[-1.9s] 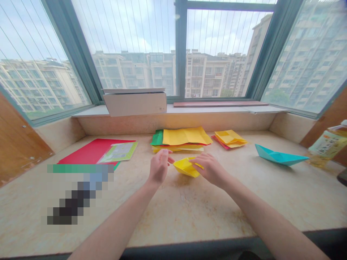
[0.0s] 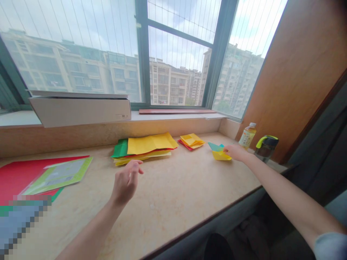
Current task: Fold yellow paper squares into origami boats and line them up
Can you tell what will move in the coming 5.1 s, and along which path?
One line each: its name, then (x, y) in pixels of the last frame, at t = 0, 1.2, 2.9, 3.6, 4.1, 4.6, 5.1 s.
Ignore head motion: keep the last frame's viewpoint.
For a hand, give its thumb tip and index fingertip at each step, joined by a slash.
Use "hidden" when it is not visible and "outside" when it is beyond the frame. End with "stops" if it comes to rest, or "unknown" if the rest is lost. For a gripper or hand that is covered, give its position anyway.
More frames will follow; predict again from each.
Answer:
yellow origami boat: (221, 155) (229, 154) stops
creased yellow paper sheet: (152, 143) (152, 143) (152, 143) (152, 143) (152, 143) (161, 145) (156, 142)
left hand: (137, 164)/(143, 166) (136, 165)/(141, 170) (136, 164)/(140, 169) (135, 164)/(138, 172) (133, 163)/(134, 172) (133, 163)/(134, 168) (139, 165)/(133, 155)
right hand: (227, 153)/(224, 153) (222, 144)/(222, 141) (234, 146)/(230, 146) (177, 155)/(173, 147) (177, 150)/(174, 145) (182, 147)/(183, 141) (178, 147)/(177, 144)

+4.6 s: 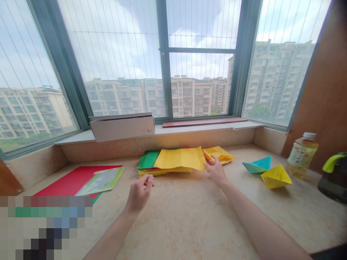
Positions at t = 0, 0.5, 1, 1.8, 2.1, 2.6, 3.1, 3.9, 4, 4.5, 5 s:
creased yellow paper sheet: (181, 159) (174, 157) (161, 178) (173, 190) (171, 189) (173, 194) (171, 190) (171, 192) (171, 191) (169, 183) (168, 185)
left hand: (153, 177)/(155, 181) (158, 179)/(154, 167) (158, 178)/(160, 172) (168, 183)/(173, 181) (164, 182)/(167, 176) (163, 182)/(170, 178) (164, 182)/(169, 179) (164, 180)/(168, 178) (164, 180)/(168, 180) (161, 182)/(170, 195) (156, 178)/(164, 192)
right hand: (204, 162)/(206, 155) (199, 162)/(198, 159) (181, 182)/(181, 172) (185, 177)/(184, 169) (185, 179)/(180, 173) (184, 184)/(184, 187) (184, 177)/(180, 179) (182, 180)/(176, 181) (183, 178)/(177, 180) (185, 176)/(183, 186) (182, 180)/(182, 193)

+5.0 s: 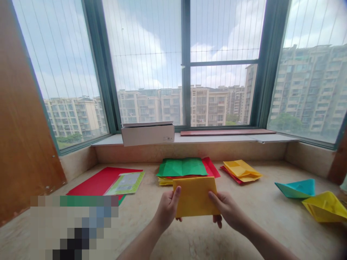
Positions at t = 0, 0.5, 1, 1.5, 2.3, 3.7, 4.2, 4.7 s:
creased yellow paper sheet: (195, 196) (199, 218) (201, 206) (205, 199) (205, 198) (200, 212) (204, 240) (203, 237)
left hand: (181, 187)/(187, 203) (186, 192)/(183, 208) (191, 195)/(194, 202) (191, 195)/(190, 223) (189, 193)/(193, 215) (192, 197)/(195, 200) (199, 213)/(204, 212) (199, 210)/(203, 210)
right hand: (208, 193)/(206, 208) (208, 197)/(201, 207) (209, 193)/(202, 195) (217, 184)/(209, 189) (222, 179)/(206, 181) (224, 181)/(212, 177) (214, 202)/(206, 187) (211, 200)/(207, 184)

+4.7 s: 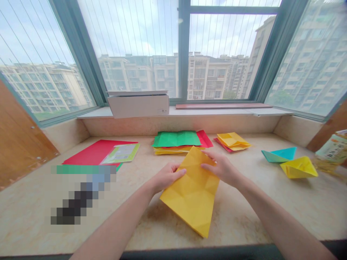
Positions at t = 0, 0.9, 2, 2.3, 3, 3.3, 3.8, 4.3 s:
creased yellow paper sheet: (193, 191) (191, 185) (183, 192) (182, 191) (189, 190) (196, 189) (209, 195) (187, 154)
left hand: (190, 172)/(194, 172) (185, 176)/(190, 173) (181, 173)/(186, 176) (181, 172)/(184, 169) (185, 165)/(183, 170) (189, 167)/(186, 176) (196, 178)/(197, 187) (178, 155)/(181, 155)
right hand: (202, 164)/(200, 152) (201, 172)/(194, 165) (199, 188)/(187, 190) (190, 186)/(185, 185) (199, 170)/(194, 156) (203, 161)/(202, 156) (207, 154)/(209, 146) (198, 188)/(191, 171)

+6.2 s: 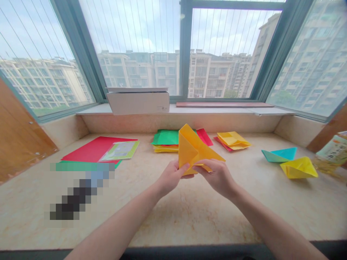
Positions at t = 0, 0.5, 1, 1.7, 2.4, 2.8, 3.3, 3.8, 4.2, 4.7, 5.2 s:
creased yellow paper sheet: (194, 151) (192, 156) (194, 155) (196, 151) (202, 154) (203, 153) (198, 160) (192, 148) (189, 149) (193, 151) (193, 149)
left hand: (193, 164)/(197, 161) (191, 166)/(201, 167) (194, 168)/(202, 168) (195, 168)/(198, 166) (198, 180)/(199, 176) (194, 175)/(198, 179) (198, 179)/(193, 192) (187, 161)/(189, 180) (190, 163)/(187, 187) (194, 167)/(191, 190) (187, 163)/(193, 178)
right hand: (194, 167)/(193, 168) (197, 164)/(198, 167) (198, 162)/(200, 167) (199, 159)/(203, 148) (201, 157)/(206, 151) (202, 157)/(207, 150) (199, 163)/(202, 152) (210, 156)/(194, 155) (205, 155)/(193, 157) (202, 156)/(199, 170) (203, 156)/(195, 174)

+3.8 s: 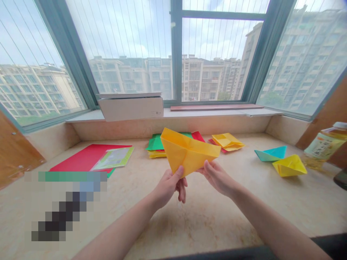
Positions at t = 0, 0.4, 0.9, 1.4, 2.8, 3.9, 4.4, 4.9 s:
creased yellow paper sheet: (187, 152) (184, 154) (188, 155) (188, 153) (185, 161) (189, 155) (185, 173) (186, 162)
left hand: (182, 166)/(185, 185) (185, 168)/(183, 194) (190, 172)/(187, 196) (182, 168)/(189, 183) (182, 169)/(183, 170) (183, 167)/(184, 158) (179, 164)/(180, 156) (166, 159)/(178, 155)
right hand: (204, 160)/(189, 160) (199, 160)/(188, 162) (197, 160)/(194, 174) (198, 160)/(191, 179) (195, 164)/(196, 156) (195, 164)/(191, 161) (193, 172)/(184, 169) (196, 166)/(186, 167)

